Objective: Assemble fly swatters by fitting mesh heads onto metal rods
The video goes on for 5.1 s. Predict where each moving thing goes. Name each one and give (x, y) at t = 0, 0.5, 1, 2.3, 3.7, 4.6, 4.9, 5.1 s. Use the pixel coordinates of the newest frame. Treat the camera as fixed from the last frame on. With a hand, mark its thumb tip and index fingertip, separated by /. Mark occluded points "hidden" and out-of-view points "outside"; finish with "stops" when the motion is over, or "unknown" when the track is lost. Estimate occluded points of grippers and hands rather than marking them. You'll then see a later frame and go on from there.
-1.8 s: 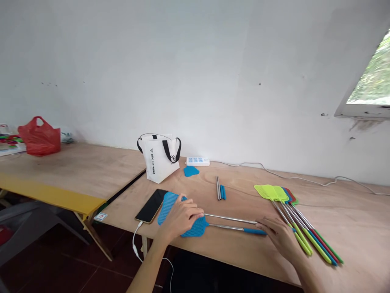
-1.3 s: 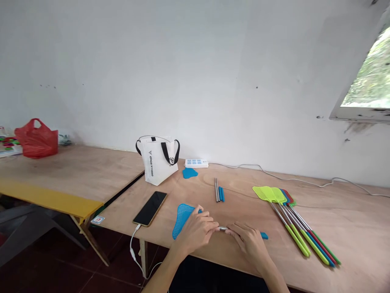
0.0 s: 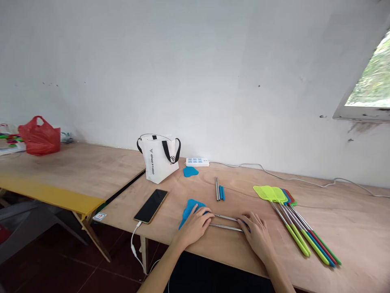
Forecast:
blue telescopic fly swatter: (221, 226) (221, 226) (221, 226) (227, 235) (236, 216) (221, 227) stops
left hand: (210, 219)/(216, 219) (210, 218)/(215, 219) (209, 218)/(216, 219) (212, 219)/(213, 223) (199, 209)/(197, 215) (217, 224)/(214, 232) (219, 227)/(217, 234) (219, 228)/(219, 232)
right hand: (240, 220)/(237, 221) (238, 222)/(234, 222) (238, 223)/(235, 223) (249, 235)/(252, 241) (280, 226)/(276, 221) (231, 230)/(228, 233) stops

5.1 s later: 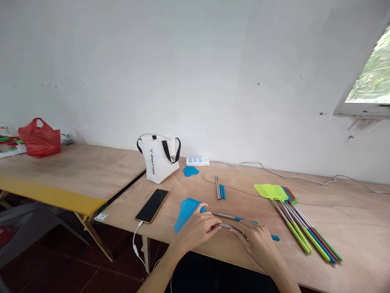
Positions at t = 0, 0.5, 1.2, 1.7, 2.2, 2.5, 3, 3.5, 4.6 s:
blue telescopic fly swatter: (225, 225) (229, 214) (240, 214) (223, 222) (224, 226) (224, 224) (234, 217) (231, 215) (221, 228)
left hand: (220, 226)/(221, 230) (204, 210)/(205, 215) (200, 206)/(201, 210) (222, 222)/(218, 227) (222, 225)/(219, 228) (222, 224)/(219, 227) (199, 208)/(196, 215) (199, 208)/(197, 213) (223, 228)/(217, 231)
right hand: (233, 228)/(231, 231) (256, 222)/(254, 222) (293, 225)/(287, 223) (228, 226)/(227, 231) (230, 227)/(227, 228) (232, 225)/(232, 232) (274, 222)/(271, 223) (271, 222)/(269, 223) (226, 230)/(225, 237)

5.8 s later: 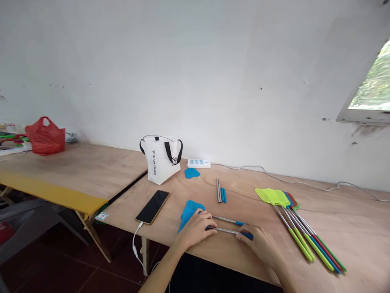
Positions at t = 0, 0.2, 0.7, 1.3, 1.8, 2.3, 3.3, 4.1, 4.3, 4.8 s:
blue telescopic fly swatter: (222, 230) (222, 225) (220, 223) (220, 222) (220, 222) (219, 222) (219, 217) stops
left hand: (218, 231)/(217, 231) (215, 224)/(216, 225) (210, 221)/(217, 222) (210, 221)/(216, 222) (211, 221)/(219, 219) (225, 236)/(224, 238) (217, 223)/(218, 227) (219, 227)/(220, 230) stops
right hand: (238, 233)/(239, 237) (238, 229)/(236, 228) (238, 227)/(235, 226) (237, 227)/(235, 226) (236, 227)/(231, 224) (230, 231)/(227, 236) (234, 228)/(231, 231) (240, 226)/(235, 220) (241, 225)/(236, 221) (241, 225)/(240, 220)

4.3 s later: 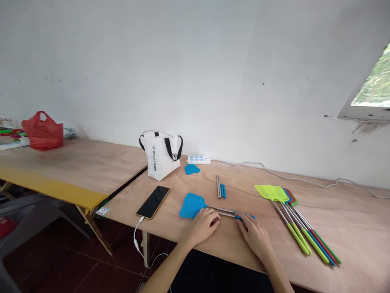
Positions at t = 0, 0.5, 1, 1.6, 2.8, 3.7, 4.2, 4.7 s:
blue telescopic fly swatter: (218, 208) (218, 209) (217, 210) (246, 188) (274, 207) stops
blue telescopic fly swatter: (218, 212) (218, 213) (218, 214) (245, 188) (272, 208) (268, 207) stops
right hand: (240, 220)/(235, 216) (239, 220)/(238, 216) (237, 221)/(236, 224) (261, 210)/(261, 212) (284, 223)/(285, 224) (283, 226)/(285, 234) (286, 229)/(289, 239) (285, 229)/(288, 238)

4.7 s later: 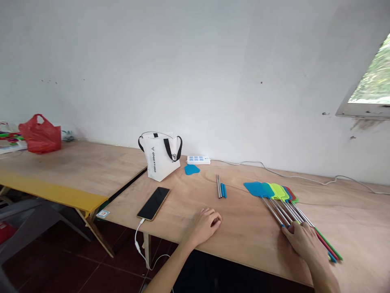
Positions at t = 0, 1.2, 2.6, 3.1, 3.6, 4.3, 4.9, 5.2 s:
stack of blue mesh heads: (192, 169) (192, 169) (192, 169) (193, 169) (193, 171) (194, 170) (195, 184) (196, 199)
left hand: (219, 222)/(221, 226) (220, 222)/(221, 226) (196, 183)/(194, 179) (196, 179)/(191, 174) (195, 180)/(190, 176) (197, 179)/(192, 172) (198, 194)/(195, 188) (195, 212)/(195, 205)
right hand: (286, 227)/(289, 236) (279, 223)/(284, 228) (243, 222)/(239, 216) stops

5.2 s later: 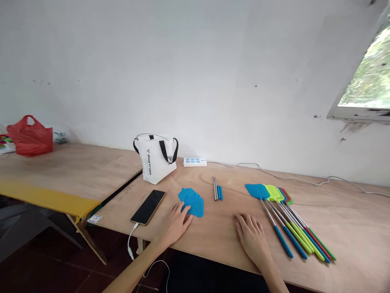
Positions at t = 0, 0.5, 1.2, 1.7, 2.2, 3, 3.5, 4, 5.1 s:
stack of blue mesh heads: (191, 202) (191, 201) (191, 199) (188, 196) (190, 202) (190, 201) (183, 199) stops
pair of metal rods: (215, 188) (215, 188) (215, 188) (215, 188) (215, 188) (215, 188) (215, 188) (216, 188) (216, 220)
blue handle grip: (219, 193) (219, 193) (219, 193) (219, 193) (219, 193) (219, 193) (219, 193) (219, 193) (224, 205)
blue handle grip: (221, 194) (221, 194) (221, 194) (221, 194) (221, 194) (221, 194) (221, 194) (221, 194) (236, 195)
left hand: (191, 215)/(190, 208) (193, 209)/(187, 203) (197, 201)/(187, 195) (197, 199)/(193, 192) (189, 212)/(200, 204) (193, 209)/(195, 197) (200, 200)/(208, 195) (213, 206)/(223, 197) (231, 241)/(232, 242)
right hand: (239, 224)/(235, 218) (239, 224)/(235, 218) (239, 224)/(235, 218) (239, 224)/(235, 218) (239, 224)/(235, 218) (239, 224)/(235, 217) (239, 224)/(235, 217) (240, 224)/(235, 217) (225, 208)/(227, 208)

